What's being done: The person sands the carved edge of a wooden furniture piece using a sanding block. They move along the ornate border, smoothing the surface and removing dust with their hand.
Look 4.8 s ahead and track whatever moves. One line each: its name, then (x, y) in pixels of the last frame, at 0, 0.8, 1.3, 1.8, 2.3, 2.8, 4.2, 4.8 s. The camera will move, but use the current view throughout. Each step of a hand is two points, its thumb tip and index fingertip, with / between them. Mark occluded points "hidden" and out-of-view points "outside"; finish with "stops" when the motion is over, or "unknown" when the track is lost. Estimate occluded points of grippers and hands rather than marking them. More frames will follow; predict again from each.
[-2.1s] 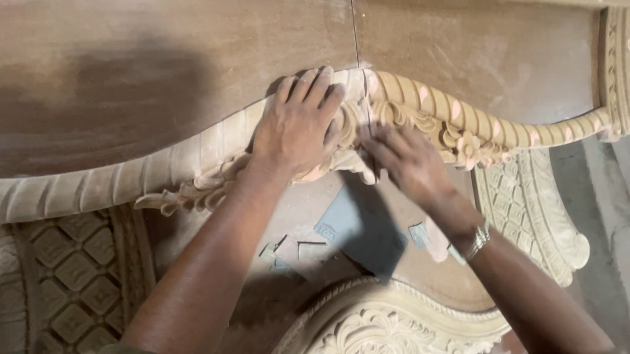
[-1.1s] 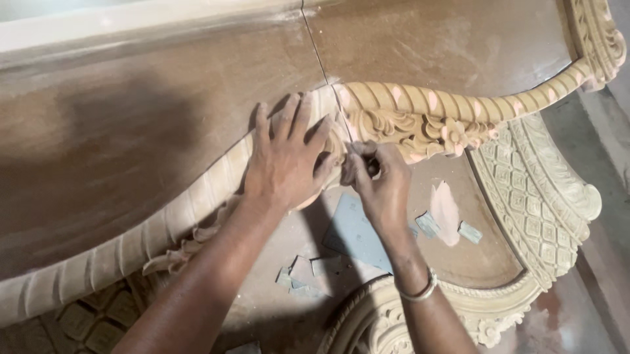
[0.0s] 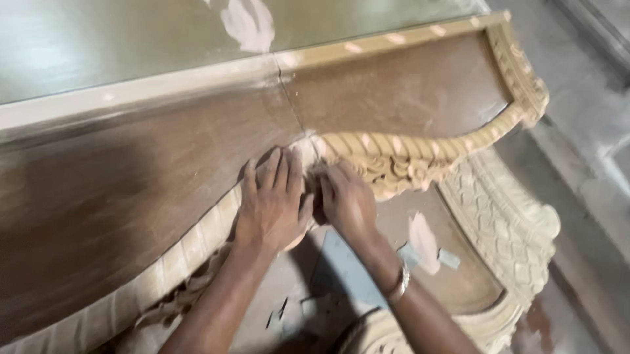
small folded grey sandpaper piece: hidden hidden hidden hidden (331, 142) (318, 157) (312, 167) (307, 187)
left hand: (311, 196)/(292, 148) (310, 195)/(296, 149) (306, 199)/(293, 153) (306, 194)/(292, 151) (300, 196)/(292, 156) (295, 200)/(300, 164) (314, 243)/(304, 201) (283, 187)/(280, 158)
right hand: (323, 171)/(316, 164) (321, 173)/(323, 166) (325, 149)/(335, 152) (332, 140)/(338, 146) (327, 137)/(336, 141) (319, 168)/(322, 153) (322, 180)/(315, 161) (320, 218)/(307, 191)

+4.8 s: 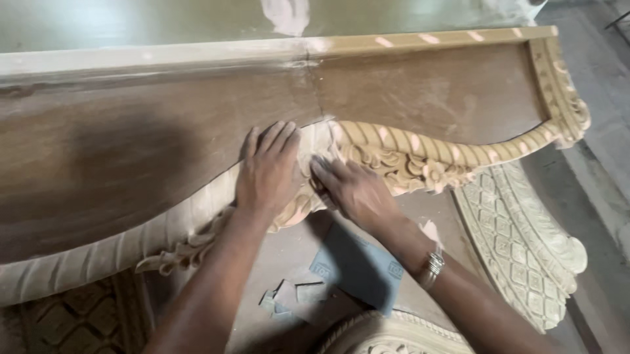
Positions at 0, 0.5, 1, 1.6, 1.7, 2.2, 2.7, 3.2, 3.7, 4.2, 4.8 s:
small folded grey sandpaper piece: (317, 162) (321, 162) (315, 181) (318, 198) (317, 157) (326, 177) (317, 164) (318, 173) (318, 166) (318, 160) hidden
right hand: (325, 194)/(316, 167) (334, 184)/(313, 161) (338, 190)/(307, 162) (325, 198)/(298, 179) (330, 186)/(319, 172) (345, 189)/(326, 158) (331, 185)/(321, 165) (327, 194)/(322, 182) (326, 185)/(326, 175) (328, 182)/(329, 171) (326, 177)/(322, 163)

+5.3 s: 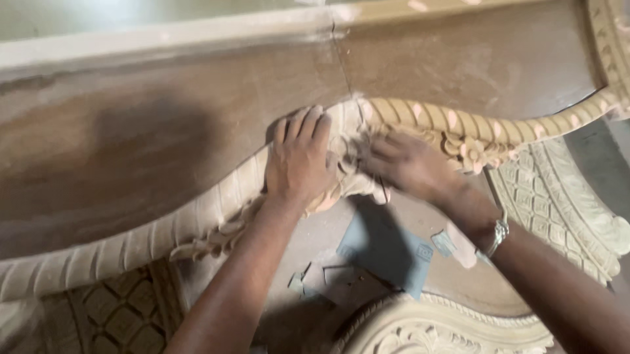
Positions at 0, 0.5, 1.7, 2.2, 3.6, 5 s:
small folded grey sandpaper piece: hidden (357, 160) (367, 170) (364, 169) (339, 165) (362, 273)
left hand: (327, 151)/(324, 114) (329, 154)/(325, 118) (343, 171)/(344, 146) (347, 183)/(345, 140) (313, 164)/(309, 133) (351, 276)/(352, 270)
right hand: (367, 175)/(359, 162) (370, 173)/(356, 160) (371, 192)/(371, 178) (360, 174)/(368, 171) (339, 161)/(341, 153) (369, 285)/(372, 282)

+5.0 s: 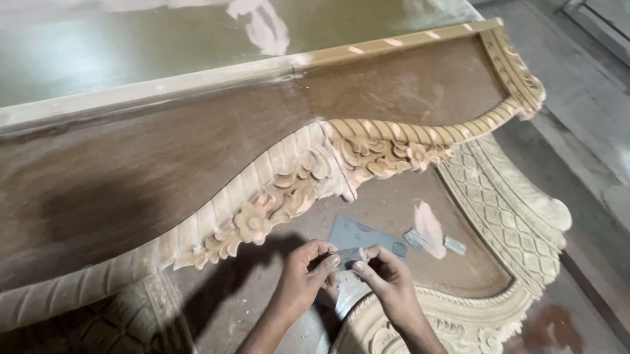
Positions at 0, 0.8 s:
small folded grey sandpaper piece: (348, 257) (300, 191)
left hand: (340, 260)/(340, 256) (278, 171)/(269, 145)
right hand: (356, 266)/(359, 264) (311, 201)/(299, 185)

